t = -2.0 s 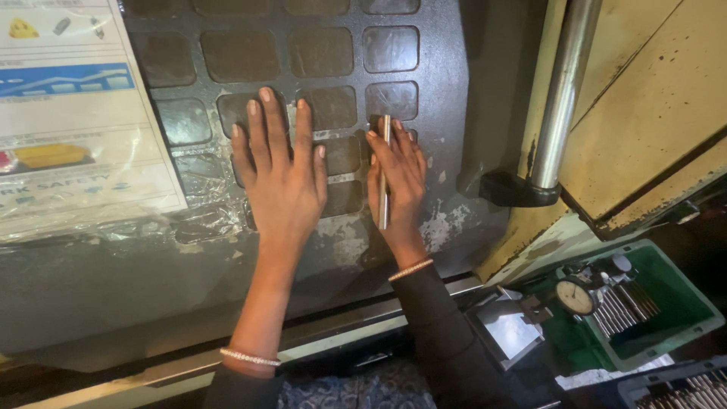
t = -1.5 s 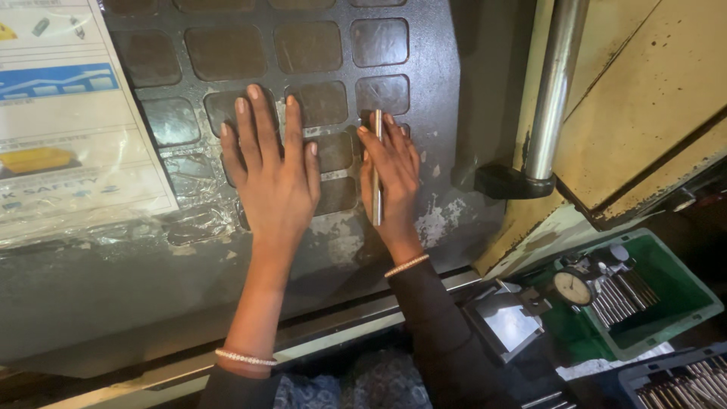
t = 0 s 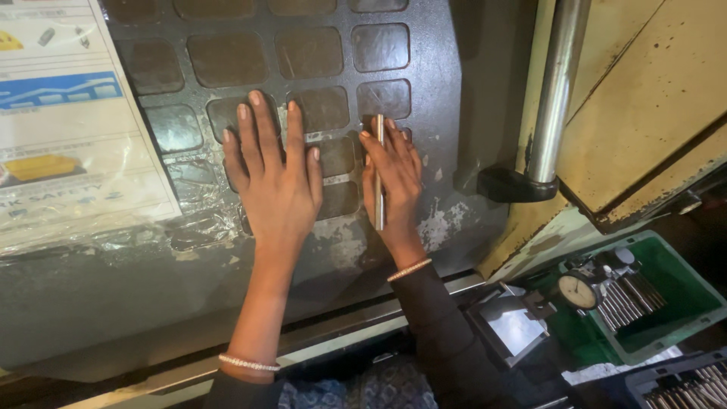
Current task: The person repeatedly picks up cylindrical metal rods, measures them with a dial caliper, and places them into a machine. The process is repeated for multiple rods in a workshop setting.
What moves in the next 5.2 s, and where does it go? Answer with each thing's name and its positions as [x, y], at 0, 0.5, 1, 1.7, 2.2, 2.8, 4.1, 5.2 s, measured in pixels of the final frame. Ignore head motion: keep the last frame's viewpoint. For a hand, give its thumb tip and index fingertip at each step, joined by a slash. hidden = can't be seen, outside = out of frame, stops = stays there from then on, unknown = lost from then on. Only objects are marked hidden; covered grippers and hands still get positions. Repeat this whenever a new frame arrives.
steel rod: [379, 173] [380, 172] [381, 172] [382, 172] [381, 172] [382, 172] [382, 171] [390, 204]
right hand: [372, 160]/[366, 134] [372, 161]/[367, 135] [373, 159]/[368, 133] [374, 159]/[369, 133] [373, 159]/[368, 133] [374, 159]/[369, 134] [374, 159]/[369, 133] [380, 186]/[379, 163]

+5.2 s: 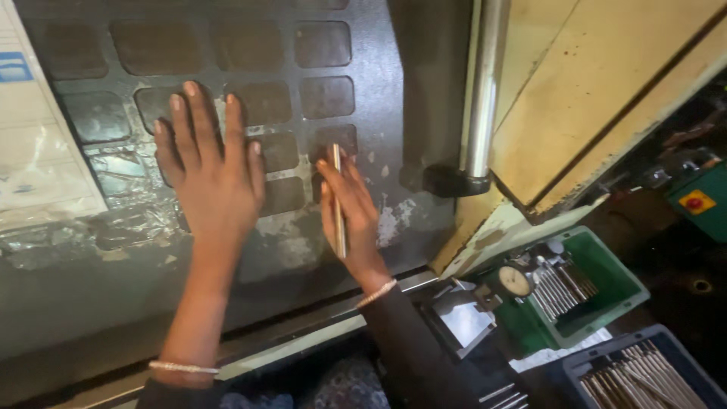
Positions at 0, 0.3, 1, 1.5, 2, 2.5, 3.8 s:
steel rod: [338, 201] [429, 255] [483, 296] [470, 297] [483, 274] [475, 230] [339, 151]
steel rod: hidden hidden hidden hidden hidden [312, 137] [349, 130]
gray sliding machine door with handle: [270, 152] [270, 152] [262, 150] [227, 158] [225, 163] [207, 210] [118, 186]
left hand: [253, 143]/[231, 100] [260, 150]/[254, 111] [502, 116]/[492, 120] [467, 120]/[456, 128] [373, 133]/[362, 145] [231, 150]/[235, 154] [222, 164]/[210, 181]
right hand: [328, 184]/[326, 161] [423, 234]/[427, 213] [487, 278]/[471, 282] [464, 281]/[456, 280] [481, 255]/[459, 257] [471, 210]/[458, 222] [361, 119]/[337, 128]

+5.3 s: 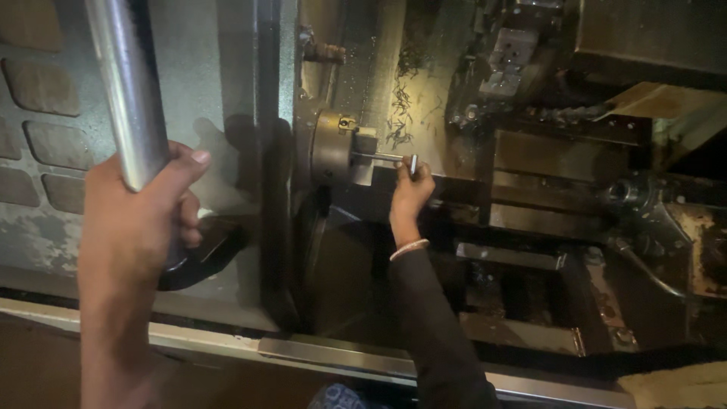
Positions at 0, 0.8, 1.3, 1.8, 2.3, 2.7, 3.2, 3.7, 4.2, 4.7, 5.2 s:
steel rod: [413, 166] [415, 166] [415, 163] [407, 237] [515, 291] [684, 400] hidden outside hidden outside outside
gray sliding machine door with handle: [60, 144] [59, 148] [64, 141] [92, 143] [179, 166] [299, 186] [385, 178] [477, 192] [511, 194] [515, 197] [516, 196]
left hand: [201, 156]/[194, 165] [186, 151]/[182, 164] [193, 151]/[186, 161] [186, 159]/[196, 137] [230, 151]/[228, 147] [342, 180]/[324, 176] [583, 211]/[553, 192] outside/[714, 223] outside outside outside
right hand: [398, 160]/[403, 161] [395, 161]/[399, 159] [390, 155]/[397, 154] [385, 202]/[384, 203] [444, 261]/[446, 259] [527, 320]/[533, 315] outside outside outside outside outside

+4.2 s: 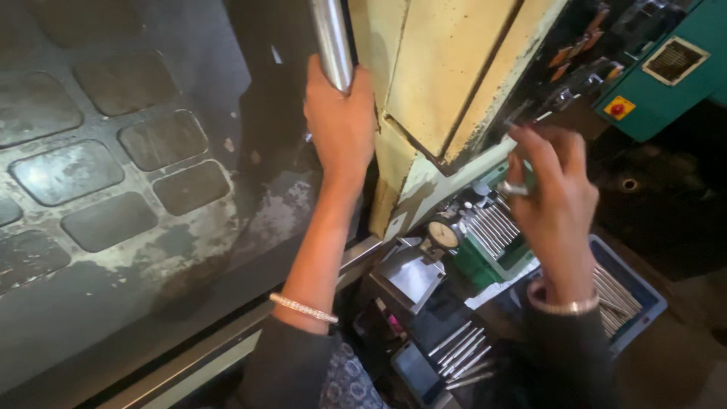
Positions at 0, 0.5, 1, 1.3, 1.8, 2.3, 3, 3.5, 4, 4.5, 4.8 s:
steel rod: [512, 189] [433, 290] [439, 272] [436, 274] [447, 277] [436, 281] [439, 262] [439, 259] [449, 261] [440, 264] [435, 266]
gray sliding machine door with handle: [164, 140] [165, 140] [172, 139] [173, 139] [176, 137] [176, 137] [174, 138] [173, 138] [173, 139] [174, 138] [179, 130]
left hand: [359, 66]/[345, 73] [366, 68]/[355, 68] [376, 66]/[353, 52] [381, 66]/[350, 44] [384, 66]/[357, 47] [386, 67]/[358, 50] [385, 69]/[357, 52] [385, 68]/[357, 53] [384, 68]/[360, 57] [382, 81]/[356, 76] [385, 148]/[343, 112]
right hand: [512, 157]/[517, 136] [429, 300]/[426, 289] [425, 280]/[425, 274] [422, 285]/[422, 278] [431, 284]/[430, 277] [423, 295]/[422, 283] [427, 275]/[427, 266] [428, 268]/[429, 262] [439, 270]/[439, 261] [442, 250]/[450, 243] [438, 270]/[443, 257]

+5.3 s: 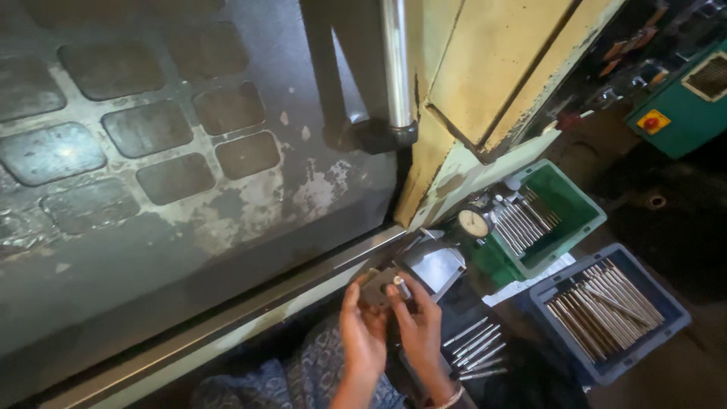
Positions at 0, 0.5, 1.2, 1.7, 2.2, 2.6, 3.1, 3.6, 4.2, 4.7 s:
steel rod: [402, 289] [406, 295] [392, 297] [390, 301] [395, 309] [391, 308] [401, 315] [407, 319] [391, 316] [426, 300]
notched metal gauge plate: [378, 287] [379, 291] [383, 310] [381, 312] [384, 315] [386, 314] [393, 316] [369, 287] [366, 295] [358, 312]
square metal snap gauge with round cutout: hidden [369, 339] [357, 350] [344, 348] [343, 346] [345, 344] [355, 346] [349, 327] [372, 322] [399, 315]
left hand: [352, 291]/[365, 277] [367, 300]/[380, 299] [368, 302]/[379, 310] [368, 300]/[378, 312] [372, 301]/[387, 307] [373, 305]/[386, 310] [382, 307]/[396, 313] [352, 282]/[361, 289] [348, 291]/[359, 285] [341, 302]/[353, 294]
right hand: [393, 293]/[396, 282] [390, 300]/[390, 290] [410, 307]/[405, 295] [408, 321]/[400, 310] [414, 322]/[402, 314] [409, 324]/[399, 321] [401, 339]/[393, 314] [387, 329]/[388, 324] [387, 324]/[392, 320] [416, 308]/[411, 308]

